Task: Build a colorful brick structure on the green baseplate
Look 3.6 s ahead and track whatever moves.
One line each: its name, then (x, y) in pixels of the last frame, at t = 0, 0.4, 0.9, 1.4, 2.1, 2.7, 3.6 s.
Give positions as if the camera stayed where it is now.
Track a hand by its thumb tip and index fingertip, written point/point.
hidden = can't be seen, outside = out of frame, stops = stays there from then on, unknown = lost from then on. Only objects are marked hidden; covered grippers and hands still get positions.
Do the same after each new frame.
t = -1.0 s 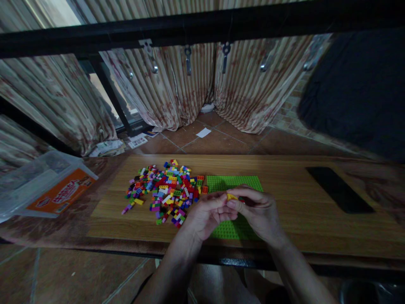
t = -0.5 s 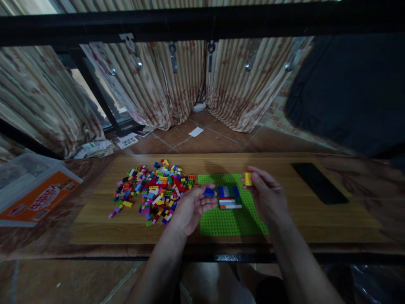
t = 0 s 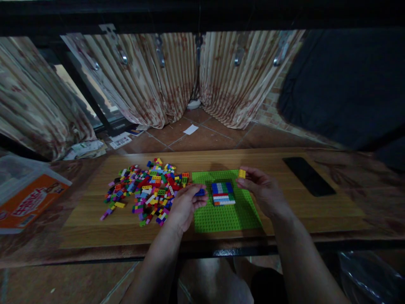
yellow toy brick: (242, 174) (242, 176) (241, 180) (233, 190) (228, 194) stops
left hand: (201, 187)/(205, 188) (204, 188)/(206, 187) (209, 191)/(207, 184) (209, 191)/(207, 185) (210, 192)/(208, 185) (209, 192)/(207, 185) (206, 197)/(207, 184)
right hand: (238, 181)/(240, 170) (237, 182)/(239, 171) (238, 183)/(241, 176) (234, 194)/(232, 193) stops

